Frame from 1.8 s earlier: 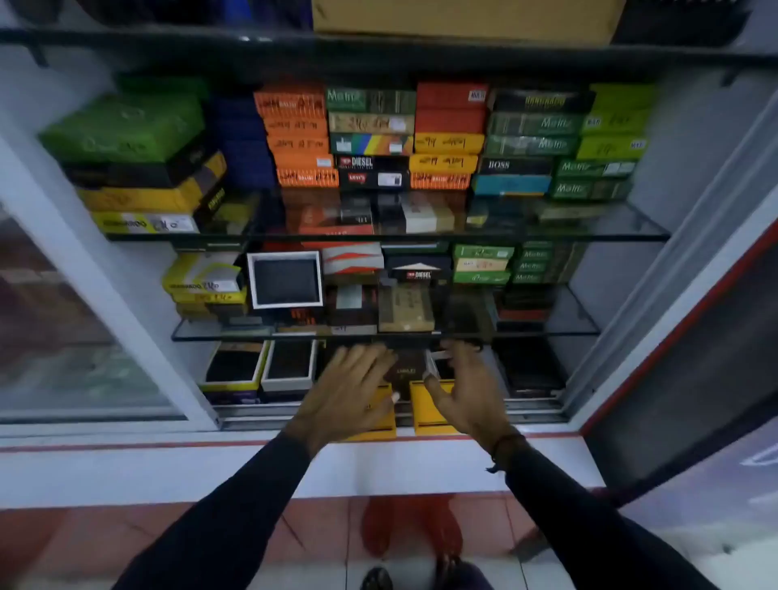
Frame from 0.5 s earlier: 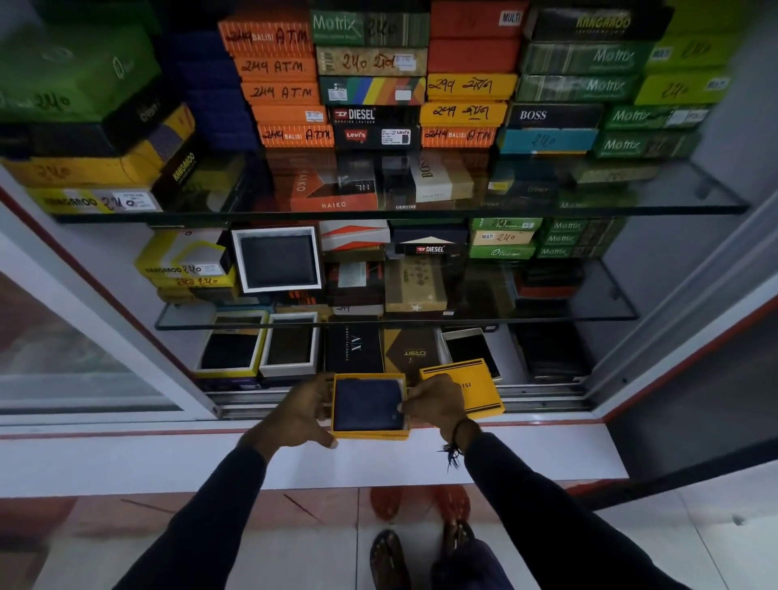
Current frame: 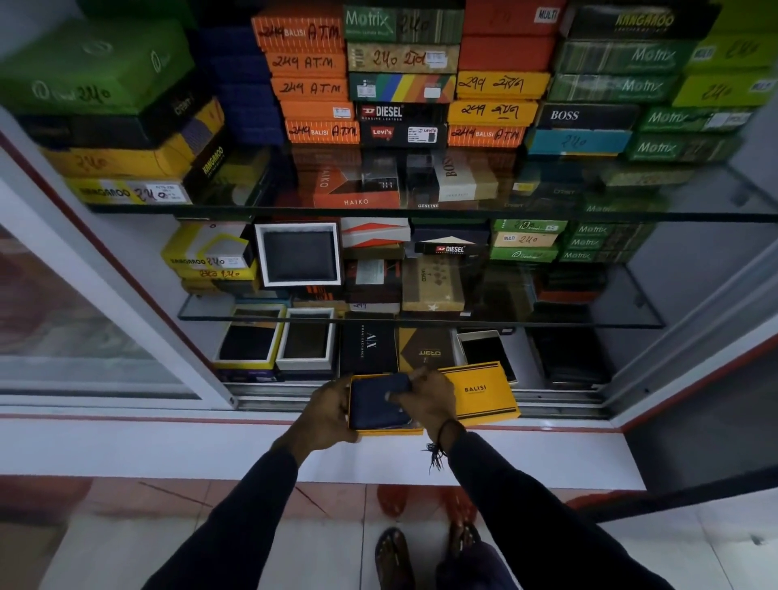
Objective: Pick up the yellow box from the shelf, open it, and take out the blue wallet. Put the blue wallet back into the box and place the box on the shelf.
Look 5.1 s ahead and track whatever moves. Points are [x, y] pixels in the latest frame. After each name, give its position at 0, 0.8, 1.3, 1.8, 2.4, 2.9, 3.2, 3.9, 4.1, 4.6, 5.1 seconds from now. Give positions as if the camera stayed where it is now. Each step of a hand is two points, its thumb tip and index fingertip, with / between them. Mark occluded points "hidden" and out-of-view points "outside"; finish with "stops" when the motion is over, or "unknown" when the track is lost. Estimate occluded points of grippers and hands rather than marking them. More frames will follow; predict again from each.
blue wallet: [379, 401] [410, 374] [391, 384] [395, 385] [410, 404] [414, 402] [404, 396] [413, 382] [416, 359] [395, 393] [385, 402]
left hand: [363, 445]/[367, 384] [374, 370]/[395, 377] [379, 394]/[365, 396] [375, 388]/[386, 385] [379, 394]/[394, 389] [389, 432]/[391, 381] [378, 423]/[382, 390] [373, 363]/[371, 359] [395, 389]/[392, 355] [374, 378]/[367, 362] [357, 397]/[353, 404]
right hand: [382, 395]/[400, 392] [408, 387]/[394, 381] [422, 399]/[443, 374] [413, 394]/[426, 382] [460, 399]/[469, 381] [444, 365]/[424, 376] [424, 402]/[426, 380] [423, 390]/[426, 370] [438, 382]/[431, 364] [413, 395]/[420, 382] [398, 405]/[414, 389]

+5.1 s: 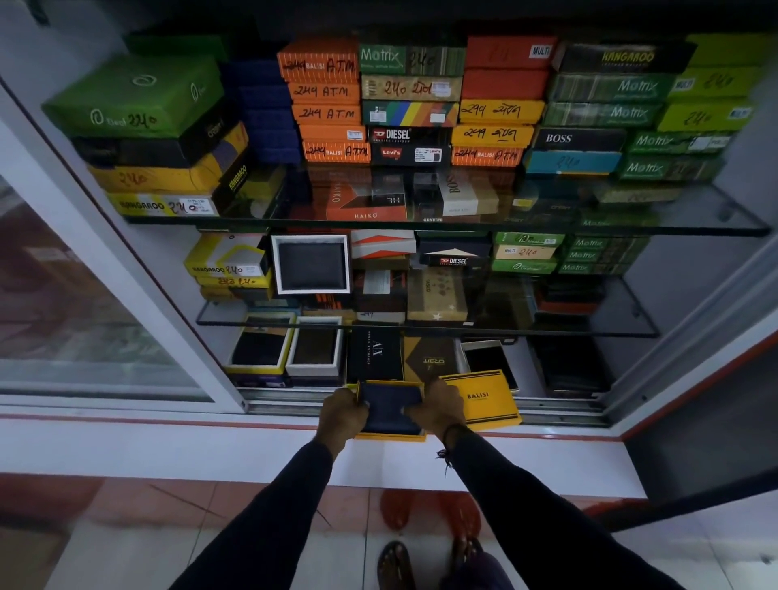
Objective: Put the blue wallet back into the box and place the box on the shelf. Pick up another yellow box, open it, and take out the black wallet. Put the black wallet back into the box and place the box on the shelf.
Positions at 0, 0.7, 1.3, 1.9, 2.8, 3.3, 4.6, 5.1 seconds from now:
yellow wallet box: [389, 411] [428, 265] stops
blue wallet: [390, 408] [428, 265] stops
yellow wallet box: [480, 399] [480, 399] [480, 399] [459, 396] [423, 406] [427, 410] [432, 404] [432, 404]
black wallet: hidden hidden hidden hidden [420, 407] [418, 393] [433, 377] [421, 398]
left hand: [364, 401]/[360, 408] [399, 266]/[392, 263] [453, 377]/[456, 373] [517, 403]/[489, 358] [402, 445]/[406, 385] [409, 436]/[398, 374] [412, 418]/[408, 390] [399, 429]/[399, 389]
right hand: [403, 410]/[419, 395] [453, 271]/[464, 248] [520, 357]/[518, 361] [492, 402]/[485, 408] [446, 403]/[452, 400] [425, 382]/[441, 373] [414, 408]/[401, 410] [471, 386]/[472, 384]

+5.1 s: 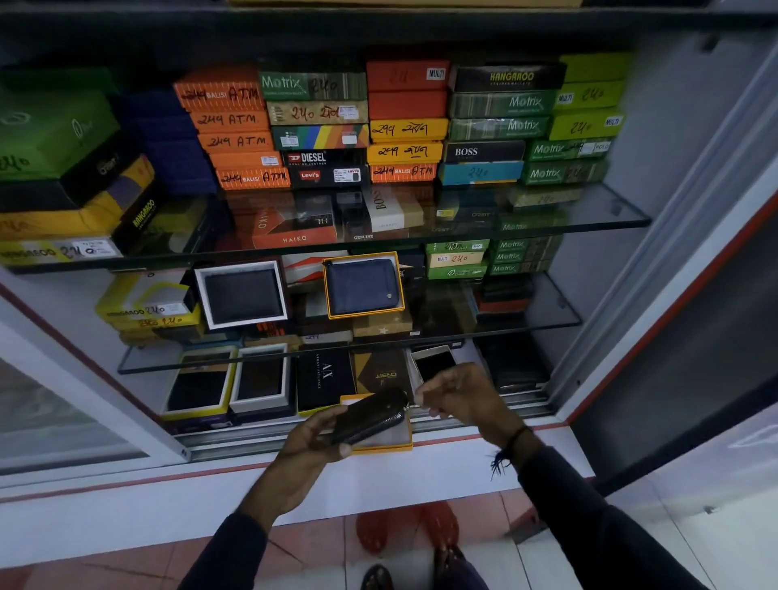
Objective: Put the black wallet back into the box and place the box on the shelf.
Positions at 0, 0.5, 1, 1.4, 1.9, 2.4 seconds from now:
yellow wallet box: [378, 426] [378, 426] [378, 426] [377, 422] [395, 415] [467, 282]
black wallet: [370, 416] [397, 408] [401, 408] [378, 420] [394, 412] [463, 285]
left hand: [351, 452]/[349, 410] [377, 444]/[376, 394] [387, 441]/[388, 432] [357, 420]/[356, 407] [373, 425]/[367, 409] [437, 296]/[424, 274]
right hand: [416, 397]/[418, 394] [428, 381]/[411, 395] [434, 419]/[424, 400] [400, 423]/[405, 421] [415, 418]/[426, 405] [487, 297]/[505, 284]

